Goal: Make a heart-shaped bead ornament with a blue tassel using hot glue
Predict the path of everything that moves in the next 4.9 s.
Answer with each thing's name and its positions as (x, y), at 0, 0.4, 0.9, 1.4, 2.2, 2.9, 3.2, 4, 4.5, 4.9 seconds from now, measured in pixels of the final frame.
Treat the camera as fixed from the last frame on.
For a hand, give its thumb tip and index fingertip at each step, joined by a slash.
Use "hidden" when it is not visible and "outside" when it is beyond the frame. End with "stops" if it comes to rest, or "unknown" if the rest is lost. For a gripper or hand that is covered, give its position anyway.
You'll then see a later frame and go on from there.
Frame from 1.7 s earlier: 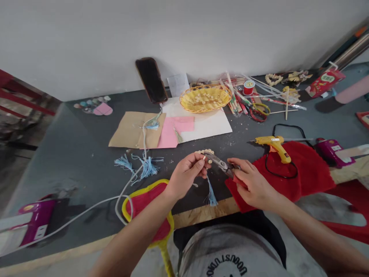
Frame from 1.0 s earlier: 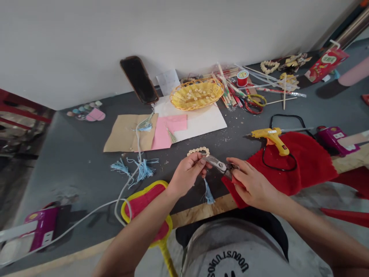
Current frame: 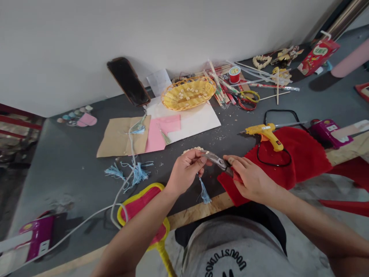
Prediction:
red-handled pruning shears: (225, 166) (226, 166) (226, 166) (225, 165) (225, 165) (227, 162) (232, 158) (237, 148) (238, 147) (248, 141)
short wooden stick: (204, 155) (206, 154) (208, 154) (206, 153) (207, 153) (208, 154) (201, 147) (226, 93) (221, 109) (216, 125)
left hand: (209, 157)/(207, 160) (211, 156)/(206, 162) (212, 158)/(208, 162) (212, 156)/(211, 161) (213, 156)/(210, 161) (213, 154)/(212, 159) (207, 151)/(206, 152) (226, 97)/(227, 101) (225, 91)/(226, 93) (217, 126)/(216, 129)
right hand: (236, 177)/(222, 161) (236, 175)/(223, 161) (236, 174)/(223, 161) (236, 174)/(222, 159) (235, 174)/(222, 159) (234, 170)/(223, 155) (238, 166)/(233, 161) (238, 155)/(238, 154) (241, 153)/(240, 155) (248, 153)/(251, 154)

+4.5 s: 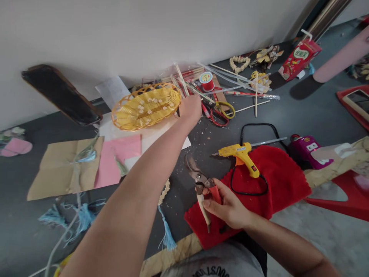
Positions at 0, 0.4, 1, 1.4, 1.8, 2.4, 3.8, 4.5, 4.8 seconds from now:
red-handled pruning shears: (204, 187) (217, 177) (203, 216) (201, 222) (206, 221) (197, 225) (187, 223) (188, 217) (188, 222)
short wooden stick: (190, 129) (182, 152) (166, 198) (167, 199) (151, 204) (127, 225) (148, 224) (150, 224) (148, 231)
left hand: (197, 103)/(199, 104) (183, 154)/(184, 155) (165, 203)/(174, 193) (171, 201)/(173, 202) (155, 211)/(164, 203) (129, 235)/(136, 223) (147, 234)/(154, 236) (155, 234)/(160, 227) (150, 243)/(156, 237)
right hand: (204, 202)/(206, 196) (214, 198)/(221, 192) (204, 240)/(208, 222) (198, 247)/(203, 230) (203, 249)/(211, 236) (195, 253)/(197, 247) (194, 233)/(182, 215) (198, 228)/(186, 211) (200, 233)/(185, 213)

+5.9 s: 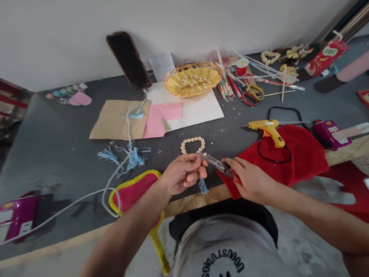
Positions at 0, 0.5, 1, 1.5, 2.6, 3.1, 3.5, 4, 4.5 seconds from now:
red-handled pruning shears: (223, 167) (224, 164) (225, 164) (228, 162) (227, 162) (236, 158) (240, 152) (238, 162) (226, 166)
short wooden stick: (203, 155) (203, 153) (205, 151) (205, 149) (207, 149) (203, 155) (206, 161) (201, 153) (202, 154)
left hand: (206, 162)/(206, 165) (207, 160)/(204, 162) (207, 156)/(206, 159) (209, 154)/(207, 158) (212, 150)/(211, 155) (208, 159)/(209, 159) (211, 164)/(212, 165) (204, 157)/(206, 155) (206, 157)/(209, 160)
right hand: (233, 177)/(220, 162) (231, 172)/(220, 160) (230, 173)/(221, 160) (231, 170)/(221, 161) (230, 170)/(223, 162) (236, 166)/(242, 164) (239, 163)/(242, 161) (240, 179)/(237, 168) (236, 177)/(231, 175)

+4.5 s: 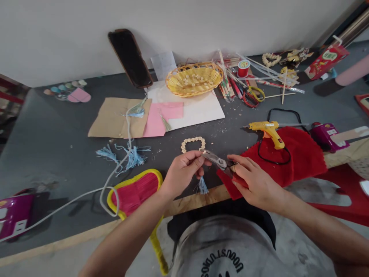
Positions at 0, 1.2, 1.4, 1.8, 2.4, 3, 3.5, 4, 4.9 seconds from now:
red-handled pruning shears: (226, 166) (225, 166) (225, 166) (224, 168) (225, 167) (227, 164) (241, 158) (248, 159) (280, 156)
short wooden stick: (203, 154) (204, 155) (204, 155) (204, 156) (205, 156) (207, 156) (196, 136) (207, 121) (246, 143)
left hand: (207, 157)/(209, 160) (209, 157)/(211, 163) (209, 158)/(211, 164) (210, 159)/(210, 166) (211, 158)/(211, 163) (212, 156)/(211, 162) (197, 137)/(199, 142) (205, 123)/(203, 125) (244, 143)/(243, 145)
right hand: (236, 178)/(231, 176) (236, 178)/(224, 159) (237, 178)/(223, 160) (236, 180)/(222, 162) (235, 180)/(223, 159) (233, 174)/(226, 160) (242, 167)/(247, 166) (246, 167)/(248, 164) (275, 163)/(277, 161)

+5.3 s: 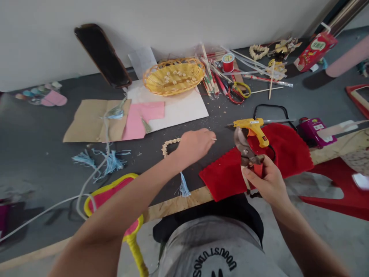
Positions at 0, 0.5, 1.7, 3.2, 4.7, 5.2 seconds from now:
red-handled pruning shears: (248, 159) (234, 158) (201, 173) (202, 176) (211, 164) (224, 153)
short wooden stick: (214, 139) (188, 140) (168, 160) (172, 165) (178, 161) (177, 163)
left hand: (213, 141)/(213, 142) (190, 140)/(191, 139) (172, 163)/(173, 167) (178, 170)/(177, 175) (182, 162)/(182, 169) (181, 165)/(181, 169)
right hand: (244, 167)/(250, 166) (234, 165)/(243, 168) (210, 183)/(204, 182) (212, 183)/(200, 167) (214, 175)/(205, 161) (222, 163)/(229, 166)

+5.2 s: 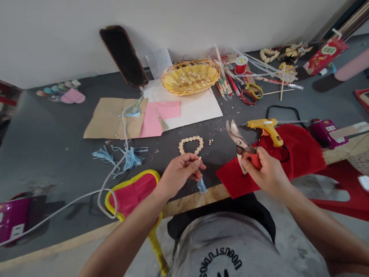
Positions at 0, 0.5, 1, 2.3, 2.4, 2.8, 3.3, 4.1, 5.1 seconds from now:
red-handled pruning shears: (244, 149) (228, 166) (220, 168) (222, 170) (222, 170) (222, 171) (222, 175) (225, 168) (238, 156)
short wooden stick: (199, 158) (195, 154) (196, 156) (197, 158) (198, 159) (198, 160) (200, 163) (204, 156) (186, 162)
left hand: (205, 160)/(202, 165) (199, 156)/(198, 158) (201, 157)/(199, 161) (204, 161)/(201, 165) (205, 162)/(202, 166) (207, 162)/(203, 167) (209, 169)/(205, 172) (212, 159)/(206, 165) (190, 164)/(186, 167)
right hand: (243, 159)/(248, 162) (233, 175)/(231, 174) (229, 177)/(225, 173) (230, 176)/(221, 160) (231, 176)/(221, 161) (232, 176)/(221, 164) (234, 180)/(221, 166) (233, 177)/(224, 165) (250, 111)/(245, 110)

